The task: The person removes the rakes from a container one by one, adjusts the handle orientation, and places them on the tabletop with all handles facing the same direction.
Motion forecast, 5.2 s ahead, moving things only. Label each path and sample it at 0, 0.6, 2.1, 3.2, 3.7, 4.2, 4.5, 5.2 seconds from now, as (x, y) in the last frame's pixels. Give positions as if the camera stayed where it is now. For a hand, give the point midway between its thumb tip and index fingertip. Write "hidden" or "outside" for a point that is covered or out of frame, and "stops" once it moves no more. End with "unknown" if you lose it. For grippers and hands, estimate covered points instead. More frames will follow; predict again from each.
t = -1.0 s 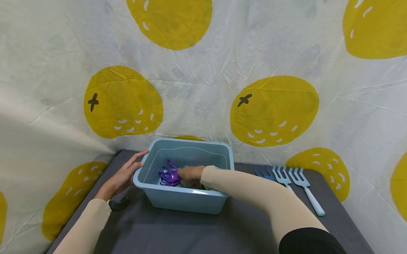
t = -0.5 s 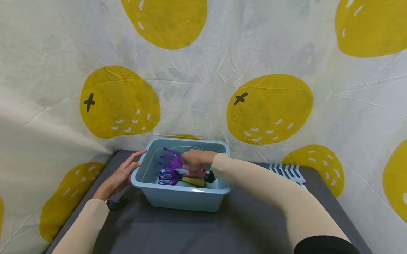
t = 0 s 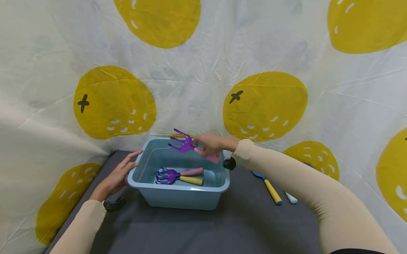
purple rake with pink handle: (195, 149) (223, 140) (306, 192) (327, 231) stops
right hand: (202, 152) (230, 145) (314, 199) (335, 240) (336, 242) (336, 243) (336, 231) (299, 170)

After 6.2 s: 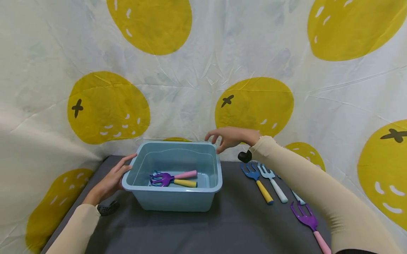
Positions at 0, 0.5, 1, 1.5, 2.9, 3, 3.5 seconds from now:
purple rake with pink handle: (174, 177) (174, 177) (174, 177) (174, 177) (181, 160) (183, 156) hidden
right hand: (215, 148) (186, 160) (181, 171) (183, 177) (190, 163) (192, 159) unknown

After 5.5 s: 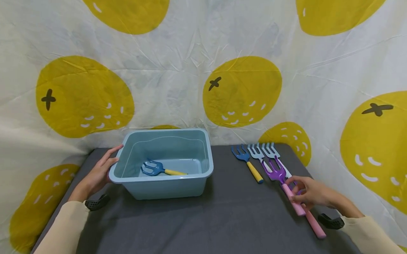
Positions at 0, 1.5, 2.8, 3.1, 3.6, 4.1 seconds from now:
purple rake with pink handle: (284, 186) (287, 207) (288, 209) (288, 209) (288, 209) hidden
right hand: (292, 194) (296, 216) (287, 180) (272, 158) (226, 133) unknown

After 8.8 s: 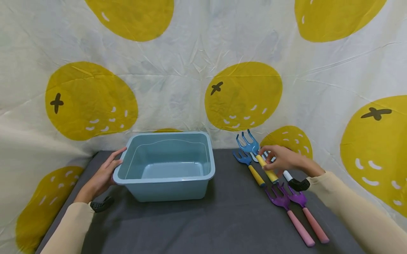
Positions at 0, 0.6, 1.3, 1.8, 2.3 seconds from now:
blue rake with yellow handle: (258, 157) (267, 182) (269, 205) (269, 212) hidden
right hand: (265, 163) (273, 190) (275, 214) (276, 221) unknown

